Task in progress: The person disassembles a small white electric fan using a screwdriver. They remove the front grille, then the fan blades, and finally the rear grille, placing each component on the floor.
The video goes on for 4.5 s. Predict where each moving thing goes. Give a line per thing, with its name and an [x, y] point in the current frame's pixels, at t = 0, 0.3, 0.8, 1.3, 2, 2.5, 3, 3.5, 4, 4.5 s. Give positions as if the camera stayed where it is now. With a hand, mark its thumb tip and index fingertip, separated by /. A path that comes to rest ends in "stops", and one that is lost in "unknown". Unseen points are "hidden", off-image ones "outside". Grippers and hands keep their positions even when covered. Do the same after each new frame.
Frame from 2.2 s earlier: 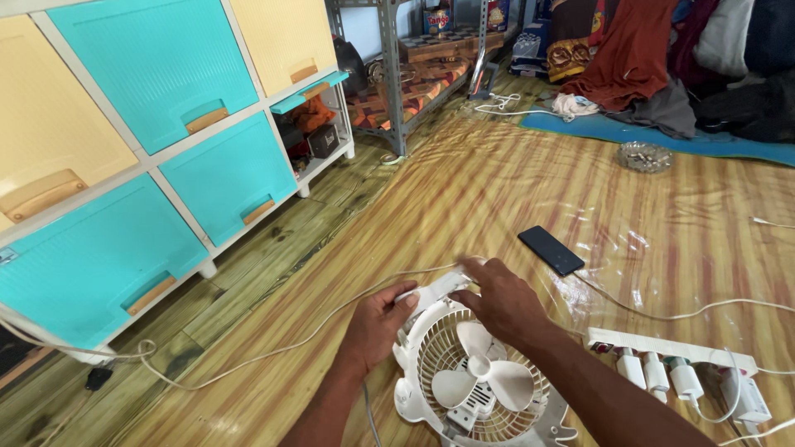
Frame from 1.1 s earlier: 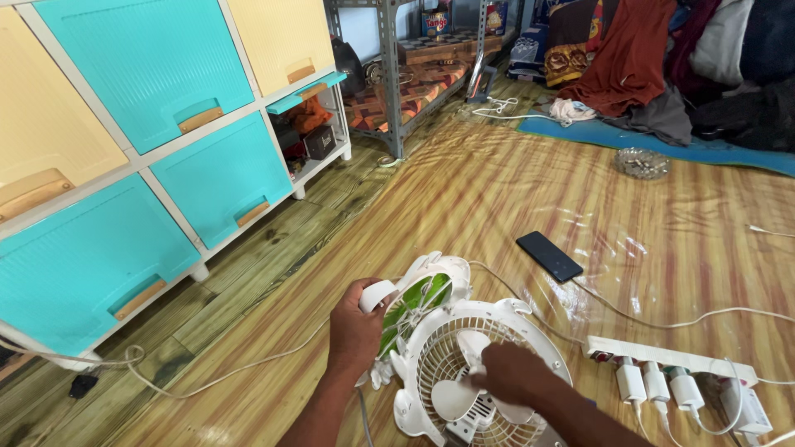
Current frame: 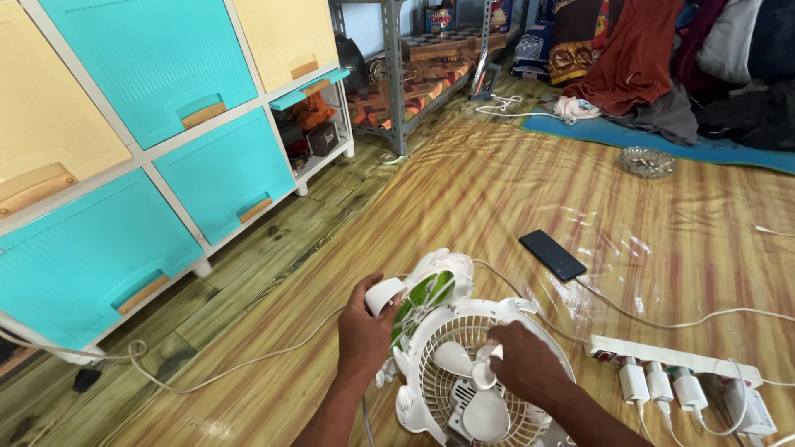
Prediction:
white fan front cover with green grille: [419, 308] [418, 310] [407, 319] [407, 321] [411, 315] [403, 305] [407, 312] [407, 320] [409, 325] [421, 329]
white fan body with blades and rear grille: [484, 377] [481, 373] [480, 374] [489, 370] [503, 364] [496, 358] [502, 373] [502, 373] [505, 378] [505, 384]
blue-handled screwdriver: hidden [556, 346] [584, 372] [574, 339] [538, 357] [508, 373] [583, 362] hidden hidden hidden
left hand: [400, 296]/[383, 279] [399, 298]/[386, 289] [377, 291]/[370, 287] [376, 292]/[370, 289] [388, 310]/[377, 290] [361, 286]/[351, 279] [367, 289]/[358, 284] [361, 300]/[355, 296] [359, 306]/[355, 301] [379, 312]/[373, 300]
right hand: [490, 360]/[489, 333] [529, 347]/[539, 333] [526, 350]/[534, 329] [517, 319]/[518, 307] [472, 303]/[473, 306] [470, 299]/[460, 310] [506, 321]/[519, 297] [483, 326]/[478, 308] [457, 359]/[449, 336] [446, 330]/[443, 325]

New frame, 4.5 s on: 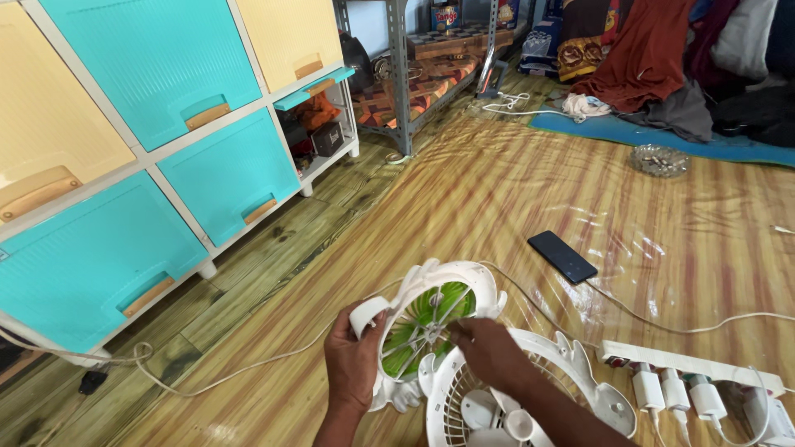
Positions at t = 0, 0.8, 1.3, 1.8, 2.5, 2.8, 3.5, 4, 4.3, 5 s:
white fan front cover with green grille: [427, 333] [456, 354] [470, 364] [470, 360] [439, 341] [437, 344] stops
blue-handled screwdriver: hidden [508, 408] [529, 420] [526, 411] [514, 406] [497, 406] [472, 401] [500, 421] [506, 434] [477, 424]
left hand: [384, 315]/[378, 303] [465, 421]/[467, 387] [442, 365]/[423, 334] [463, 373]/[442, 337] [420, 311]/[418, 298] [391, 290]/[410, 297] [389, 287]/[417, 303] [397, 297]/[423, 313] [434, 332]/[421, 312] [367, 311]/[420, 322]
right hand: [453, 333]/[450, 327] [520, 288]/[484, 317] [531, 318]/[514, 327] [519, 307]/[500, 316] [504, 312]/[491, 317] [461, 336]/[452, 323] [439, 326]/[431, 324] [450, 355]/[444, 336] [459, 378]/[451, 353] [452, 373]/[445, 351]

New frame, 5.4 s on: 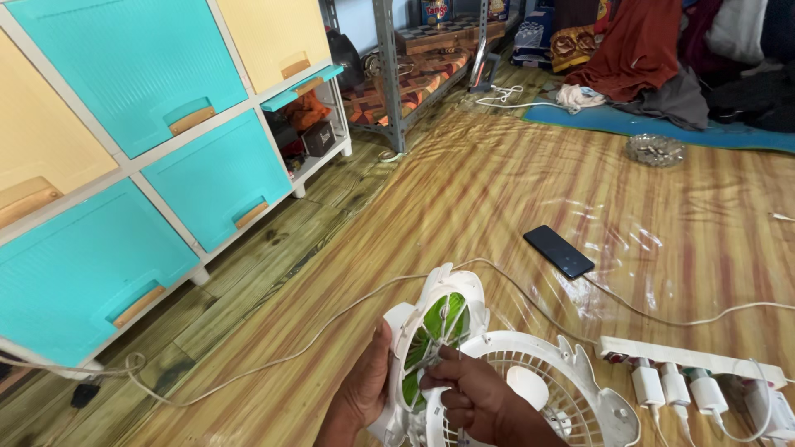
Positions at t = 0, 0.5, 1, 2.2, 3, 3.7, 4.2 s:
white fan front cover with green grille: [434, 349] [435, 348] [446, 337] [470, 345] [465, 334] [456, 327] [450, 327]
blue-handled screwdriver: [461, 423] [450, 423] [439, 423] hidden [555, 390] hidden hidden
left hand: [378, 321]/[421, 328] [375, 307]/[421, 327] [384, 354]/[400, 370] [403, 358]/[398, 347] [410, 338]/[426, 329] [436, 359]/[434, 328] [445, 362]/[436, 334]
right hand: [437, 370]/[429, 354] [442, 347]/[444, 359] [455, 338]/[450, 346] [555, 374]/[540, 368] [487, 347]/[498, 339] [488, 328]/[492, 331] [482, 341]/[485, 325]

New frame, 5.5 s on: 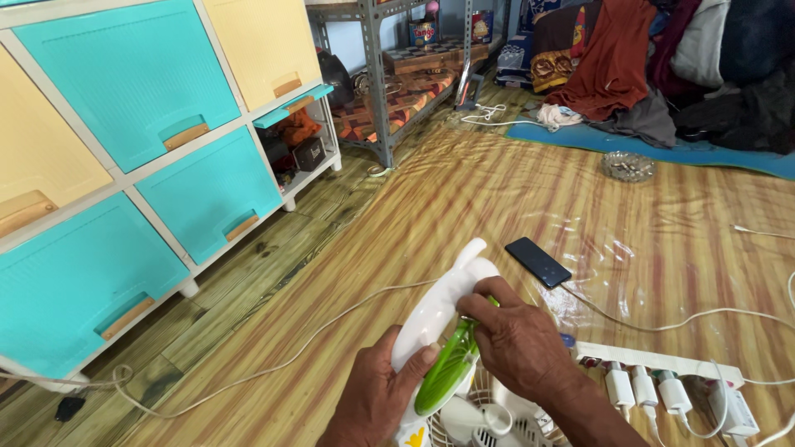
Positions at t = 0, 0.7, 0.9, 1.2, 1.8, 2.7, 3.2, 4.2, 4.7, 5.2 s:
white fan front cover with green grille: [437, 341] [448, 346] [446, 343] [440, 336] [437, 341] [443, 326] [453, 343] [462, 358] [477, 336] [473, 351]
blue-handled screwdriver: [553, 335] hidden hidden hidden [540, 345] hidden hidden hidden hidden outside
left hand: [431, 350]/[427, 348] [442, 358]/[428, 362] [434, 349]/[406, 319] [437, 361]/[410, 317] [436, 337]/[418, 342] [443, 310]/[426, 317] [453, 359]/[440, 342] [450, 372]/[450, 355] [467, 388]/[473, 370] [463, 403]/[477, 376]
right hand: [479, 327]/[462, 306] [494, 334]/[481, 337] [483, 339]/[471, 318] [466, 322]/[453, 302] [454, 323]/[444, 314] [457, 355]/[470, 354] [474, 353]/[481, 354] [477, 377]/[492, 382] [486, 379]/[486, 376] [485, 385]/[477, 373]

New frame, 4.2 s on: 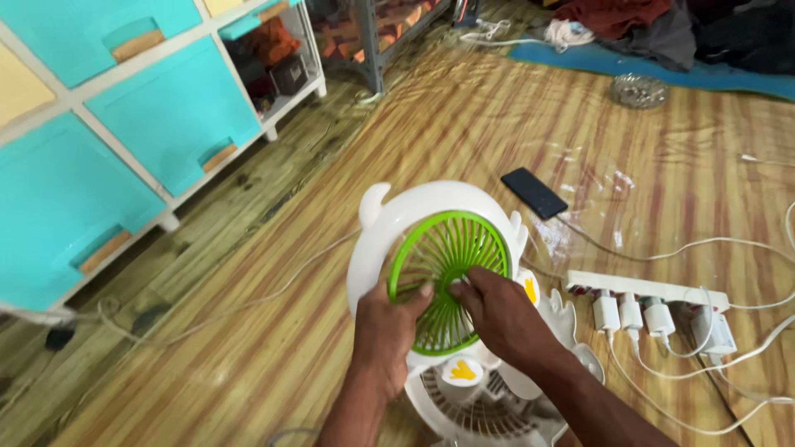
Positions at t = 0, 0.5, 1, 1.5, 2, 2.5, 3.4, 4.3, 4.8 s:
white fan front cover with green grille: [442, 276] [458, 254] [453, 269] [453, 262] [449, 264] [451, 276] [401, 249] [436, 295] [441, 301]
blue-handled screwdriver: hidden hidden [505, 359] [504, 355] [497, 359] [498, 365] [522, 371] hidden hidden
left hand: [430, 288]/[429, 273] [445, 302]/[452, 285] [441, 316]/[456, 290] [453, 302]/[450, 283] [452, 309]/[461, 281] [438, 341]/[423, 330] [337, 282]/[351, 269] [368, 317]/[373, 291] [376, 321]/[387, 291]
right hand: [457, 294]/[472, 299] [466, 296]/[466, 294] [464, 301]/[457, 291] [466, 291]/[458, 289] [465, 297]/[460, 305] [470, 305]/[466, 313] [504, 307]/[500, 303] [459, 300]/[463, 288] [450, 305]/[458, 298]

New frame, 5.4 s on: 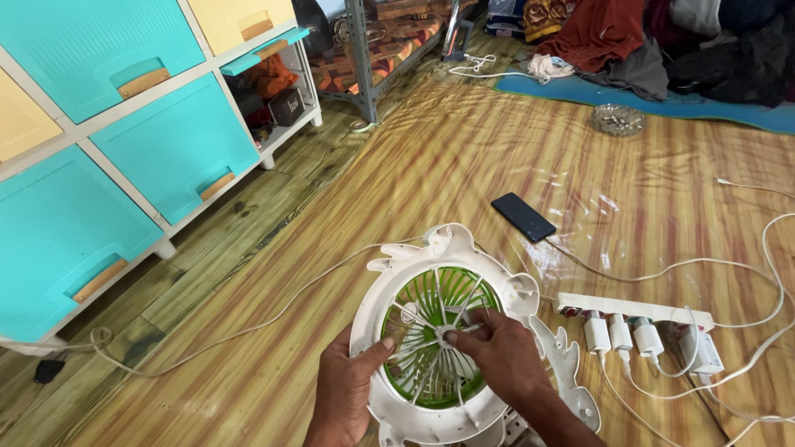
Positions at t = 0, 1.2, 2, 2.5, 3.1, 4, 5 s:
white fan front cover with green grille: [440, 338] [428, 329] [414, 311] [362, 299] [350, 308] [347, 304] [129, 434]
white fan body with blades and rear grille: [499, 390] [499, 390] [499, 390] [480, 370] [483, 370] [617, 381] [617, 381]
blue-handled screwdriver: hidden [489, 347] [501, 325] [478, 333] [451, 342] [449, 380] [362, 412]
left hand: [392, 345]/[388, 321] [374, 332]/[367, 313] [362, 320]/[362, 315] [304, 340]/[315, 330] [301, 359]/[310, 348] [311, 337]/[318, 333] [241, 405]/[170, 414]
right hand: [450, 334]/[471, 320] [470, 347]/[474, 341] [486, 323]/[490, 320] [495, 346]/[494, 338] [427, 330]/[437, 348] [400, 316]/[411, 349] [323, 359]/[323, 372]

